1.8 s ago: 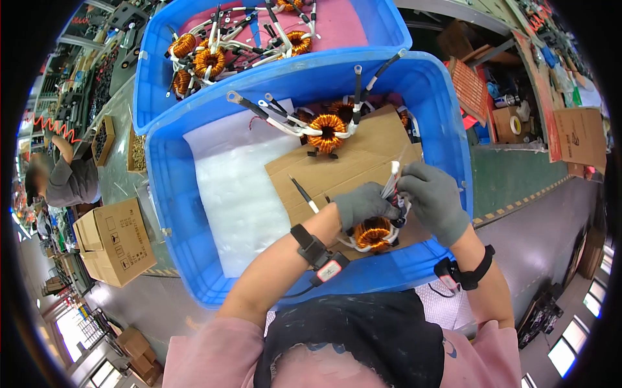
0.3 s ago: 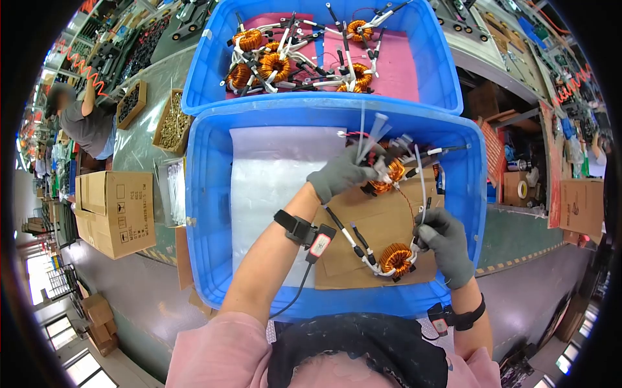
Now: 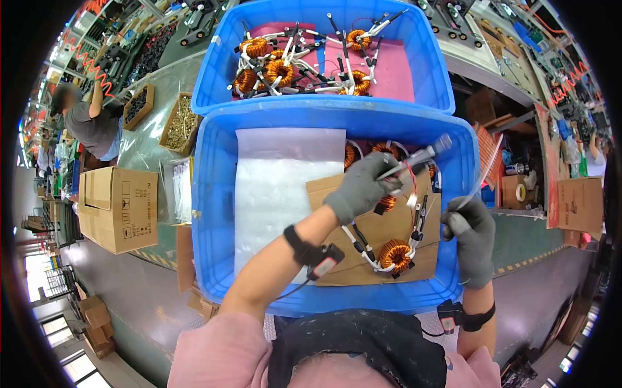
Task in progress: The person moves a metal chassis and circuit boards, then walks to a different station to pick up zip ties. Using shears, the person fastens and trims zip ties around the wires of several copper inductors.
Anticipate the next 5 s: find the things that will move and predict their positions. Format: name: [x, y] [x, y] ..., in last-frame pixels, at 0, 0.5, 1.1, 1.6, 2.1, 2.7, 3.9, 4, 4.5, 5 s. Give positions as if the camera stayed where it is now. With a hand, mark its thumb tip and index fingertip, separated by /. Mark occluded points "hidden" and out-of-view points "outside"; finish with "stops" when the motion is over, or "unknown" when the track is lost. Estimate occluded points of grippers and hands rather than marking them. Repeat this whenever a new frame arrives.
copper inductor with white leads: [383, 199] [338, 213] [331, 213] [331, 216] [329, 219] [327, 220] [329, 210] stops
orange-handled shears: hidden hidden hidden hidden hidden hidden [203, 152] [205, 148] [183, 126] [279, 270]
bunch of white zip ties: [413, 161] [365, 150] [364, 155] [358, 161] [371, 171] [368, 173] [186, 167] hidden hidden hidden
white zip tie: [483, 175] [409, 204] [365, 215] [357, 214] [360, 210] [357, 206] hidden hidden hidden hidden
left hand: [396, 185]/[395, 170] [357, 188]/[364, 176] [362, 177]/[365, 186] [360, 188]/[358, 192] [355, 192]/[353, 204] [357, 203]/[350, 208] [197, 173]/[193, 163] [208, 164]/[208, 155] [190, 141]/[195, 138] [276, 251]/[283, 252]
right hand: [453, 216]/[451, 206] [419, 243]/[413, 231] [380, 244]/[376, 236] [361, 227]/[361, 225] [374, 195]/[372, 182] [364, 203]/[363, 198] [395, 188]/[401, 177] [386, 184]/[395, 175] [392, 193]/[387, 184] [302, 263]/[289, 231]

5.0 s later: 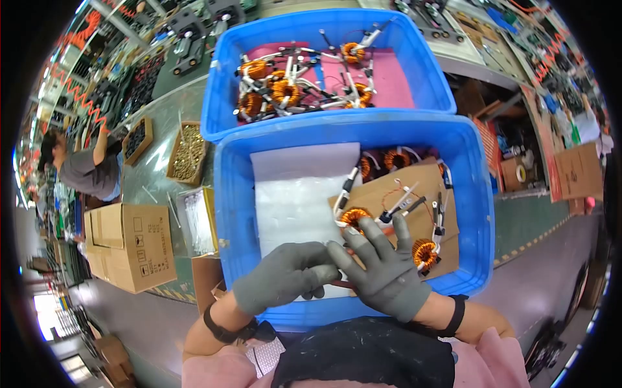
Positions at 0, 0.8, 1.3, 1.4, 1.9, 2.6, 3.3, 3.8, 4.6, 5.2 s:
copper inductor with white leads: [424, 253] [424, 253] [424, 253] [424, 253] [424, 253] [417, 243] [400, 55] [386, 71] stops
copper inductor with white leads: [356, 221] [356, 221] [356, 221] [356, 221] [347, 222] [334, 224] [312, 124] [301, 209] [330, 175] [357, 66]
orange-handled shears: [340, 282] [416, 227] [459, 238] [460, 238] [464, 229] [447, 215] [456, 42] [380, 126] [310, 154] [530, 114]
white foam sheet: [299, 204] [299, 204] [299, 204] [299, 204] [299, 204] [299, 204] [299, 204] [299, 204] [299, 204] [297, 228]
left hand: [331, 265]/[334, 265] [401, 195]/[395, 195] [445, 177]/[438, 176] [433, 201]/[427, 197] [445, 182]/[439, 181] [388, 239]/[386, 238] [325, 2]/[319, 6] [217, 185]/[225, 186] [183, 260]/[192, 256] [267, 216]/[267, 214]
right hand: [350, 273]/[338, 244] [412, 243]/[411, 224] [456, 252]/[463, 236] [456, 252]/[461, 238] [454, 243]/[457, 227] [441, 234]/[437, 223] [457, 35]/[448, 26] [375, 150]/[363, 127] [309, 188]/[306, 163] [522, 127]/[524, 85]

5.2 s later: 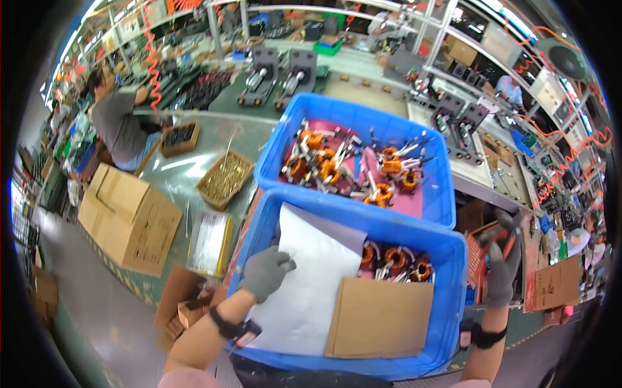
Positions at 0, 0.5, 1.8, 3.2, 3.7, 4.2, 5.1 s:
orange-handled shears: [503, 236] [552, 306] hidden hidden hidden hidden hidden
white foam sheet: [306, 281] [403, 319] hidden hidden hidden hidden hidden
left hand: [290, 263]/[289, 262] [397, 286]/[395, 285] unknown
right hand: [494, 244]/[505, 216] [552, 307]/[557, 291] unknown

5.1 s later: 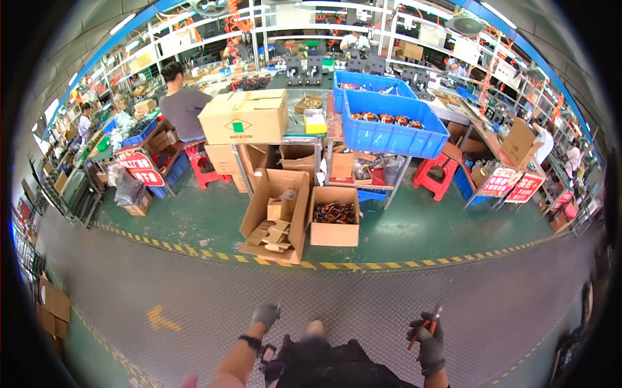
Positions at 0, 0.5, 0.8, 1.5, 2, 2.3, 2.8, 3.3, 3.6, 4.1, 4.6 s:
orange-handled shears: [428, 327] [470, 211] [442, 115] [339, 102] [330, 91] hidden hidden hidden hidden hidden hidden
small bunch of white zip ties: hidden hidden hidden [311, 118] [318, 94] [353, 79] [388, 120] [397, 129] stops
white zip tie: hidden hidden hidden hidden hidden hidden [405, 112] [412, 113] [415, 113] [408, 129] [408, 135]
left hand: [278, 311]/[278, 313] [337, 235]/[334, 238] [316, 182]/[311, 185] [316, 118]/[312, 120] [319, 96]/[316, 97] [352, 81]/[350, 80] [387, 120]/[385, 122] [396, 129]/[392, 131] [399, 131]/[397, 132] [398, 132]/[395, 137] [398, 133]/[397, 137]
right hand: [421, 332]/[424, 317] [467, 206]/[467, 205] [441, 114]/[439, 113] [344, 101]/[336, 99] [330, 91]/[326, 89] [359, 78]/[359, 77] [410, 115]/[409, 115] [415, 115]/[414, 116] [419, 115]/[418, 116] [419, 130]/[418, 131] [416, 136]/[416, 137]

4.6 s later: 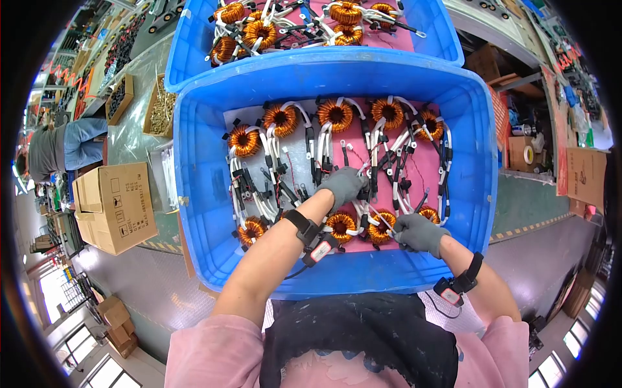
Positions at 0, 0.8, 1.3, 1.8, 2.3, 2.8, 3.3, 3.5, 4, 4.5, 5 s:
small bunch of white zip ties: [363, 170] [351, 177] [355, 173] [357, 183] [353, 182] [360, 181] [364, 178] [357, 179] [351, 173] stops
white zip tie: [382, 219] [380, 218] [378, 212] [370, 213] [370, 210] [368, 207] [368, 200] [369, 197] [369, 190] [365, 189] [371, 188]
left hand: [363, 185]/[360, 188] [362, 193]/[358, 179] [362, 186]/[360, 185] [361, 197]/[353, 186] [360, 199]/[356, 189] [362, 198]/[352, 181] [360, 189]/[355, 180] [353, 183]/[351, 179] [361, 186]/[359, 177] [361, 189]/[359, 178] [363, 188]/[362, 180]
right hand: [397, 237]/[398, 237] [394, 232]/[393, 233] [390, 229]/[389, 231] [378, 223]/[378, 217] [372, 216]/[376, 213] [372, 215]/[374, 214] [365, 207]/[367, 202] [372, 208]/[370, 202] [378, 187]/[374, 178] [373, 185]/[367, 180] [369, 188]/[364, 183]

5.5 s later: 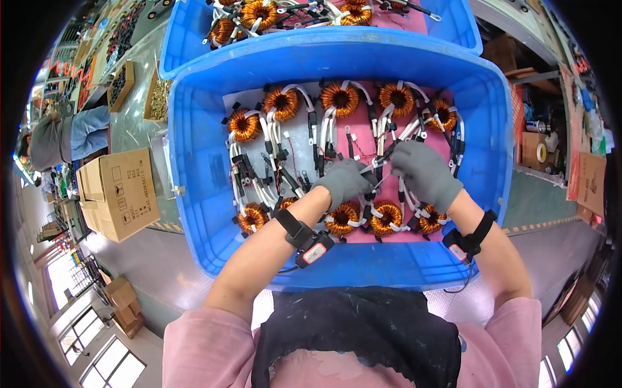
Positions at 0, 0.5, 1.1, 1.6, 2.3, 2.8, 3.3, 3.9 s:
small bunch of white zip ties: [370, 169] [413, 159] [419, 169] [417, 159] [416, 161] [418, 167] [413, 172] [420, 168]
white zip tie: hidden [449, 174] [424, 205] [428, 210] [433, 217] [427, 211] [424, 212] hidden
left hand: [367, 191]/[365, 184] [409, 171]/[400, 164] [406, 177]/[406, 164] [410, 182]/[406, 171] [416, 173]/[414, 171] [419, 188]/[417, 183] [415, 188]/[411, 174] [419, 180]/[408, 173]
right hand: [396, 176]/[392, 169] [472, 185]/[473, 181] [440, 225]/[435, 212] [367, 232]/[364, 229] [436, 225]/[435, 230] [429, 217]/[427, 220] [421, 211]/[421, 210] [425, 198]/[424, 195]

